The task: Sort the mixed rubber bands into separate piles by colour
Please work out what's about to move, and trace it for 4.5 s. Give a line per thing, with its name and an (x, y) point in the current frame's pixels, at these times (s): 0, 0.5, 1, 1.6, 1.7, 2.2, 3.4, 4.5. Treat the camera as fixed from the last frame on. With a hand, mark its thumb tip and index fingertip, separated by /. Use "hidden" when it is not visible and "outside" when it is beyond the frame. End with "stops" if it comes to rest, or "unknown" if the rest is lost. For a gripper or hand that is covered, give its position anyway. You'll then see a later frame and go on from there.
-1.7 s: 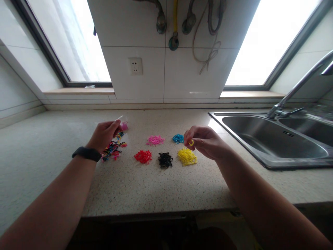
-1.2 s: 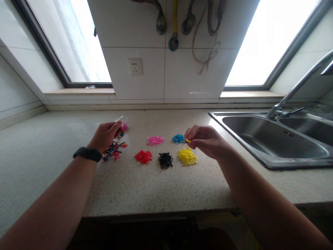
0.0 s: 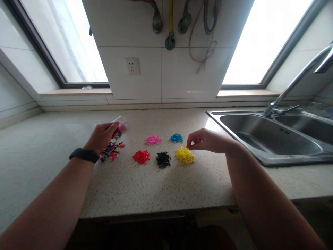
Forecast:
black rubber band: hidden hidden hidden hidden hidden hidden (134, 131) (142, 128)
left hand: (119, 125)/(120, 133) (116, 123)/(118, 132) (108, 119)/(112, 129) (118, 140)/(119, 140) (119, 144)/(120, 143) (120, 144)/(118, 145) (131, 129)/(131, 132) (137, 128)/(138, 130)
right hand: (188, 149)/(188, 149) (194, 153)/(192, 153) (189, 144)/(188, 144) (187, 143)/(187, 144) stops

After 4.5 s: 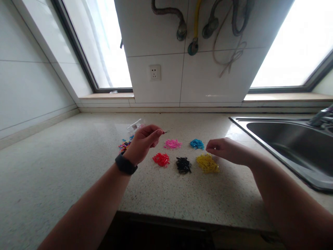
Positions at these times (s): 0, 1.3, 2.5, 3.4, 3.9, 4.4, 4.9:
black rubber band: (166, 132) (182, 158) hidden hidden hidden hidden hidden
left hand: (161, 132)/(161, 134) (182, 160)/(181, 159) (175, 156)/(173, 159) (140, 122)/(143, 127) stops
right hand: (207, 151)/(209, 153) (208, 151)/(208, 153) (207, 150)/(208, 153) (163, 142)/(159, 142) unknown

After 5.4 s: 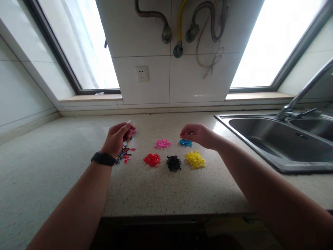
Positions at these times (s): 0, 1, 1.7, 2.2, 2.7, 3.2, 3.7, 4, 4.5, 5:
yellow rubber band: (182, 137) (192, 137) (191, 138) (192, 140) (193, 145) (196, 151) hidden hidden hidden hidden
left hand: (130, 125)/(134, 130) (129, 125)/(133, 129) (130, 126)/(133, 130) (131, 127)/(134, 130) (132, 127)/(134, 131) (137, 130)/(138, 134) (126, 138)/(125, 141) (130, 147)/(130, 147) (130, 146)/(129, 147) (137, 131)/(137, 132)
right hand: (180, 138)/(181, 137) (192, 140)/(194, 136) (192, 140)/(192, 137) (194, 141)/(193, 138) (195, 146)/(195, 143) (198, 152)/(196, 149) (196, 148)/(196, 147) stops

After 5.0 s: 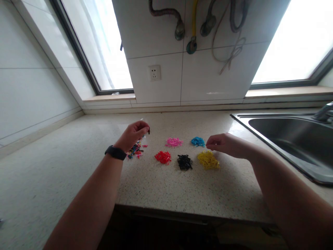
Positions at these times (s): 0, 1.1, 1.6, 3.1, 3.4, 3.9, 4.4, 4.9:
black rubber band: (149, 131) (167, 139) (183, 154) hidden hidden hidden hidden hidden
left hand: (149, 129)/(149, 129) (162, 140)/(161, 137) (178, 154)/(177, 152) (178, 156)/(178, 157) (164, 141)/(164, 145) (137, 127)/(138, 131) (143, 142)/(144, 141) (144, 146)/(144, 146)
right hand: (207, 147)/(208, 149) (207, 145)/(208, 147) (207, 145)/(208, 148) (207, 146)/(208, 148) (203, 145)/(204, 147) (198, 146)/(197, 148) (201, 145)/(202, 148) (202, 145)/(204, 148)

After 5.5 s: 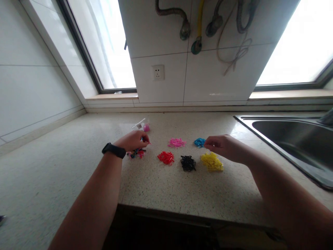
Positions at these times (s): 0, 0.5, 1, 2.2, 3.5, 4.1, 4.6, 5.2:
red rubber band: (148, 142) (171, 142) (182, 147) (180, 133) (181, 144) (178, 146) (177, 148) hidden
pink rubber band: (149, 143) (173, 143) (184, 145) (202, 137) stops
left hand: (148, 144)/(149, 144) (173, 144)/(172, 144) (184, 149)/(182, 150) (179, 137)/(181, 135) (180, 148)/(179, 141) (178, 149)/(175, 143) (177, 152)/(173, 146) (174, 151)/(170, 146)
right hand: (206, 147)/(207, 149) (192, 149)/(190, 148) (185, 150)/(187, 149) (202, 137)/(201, 135) (203, 139)/(202, 136) stops

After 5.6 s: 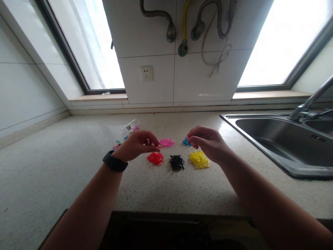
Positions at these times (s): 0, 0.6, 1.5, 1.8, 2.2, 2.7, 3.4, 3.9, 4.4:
left hand: (160, 151)/(157, 146) (158, 149)/(155, 145) (151, 159)/(150, 157) (153, 153)/(151, 153) (152, 148)/(148, 151) stops

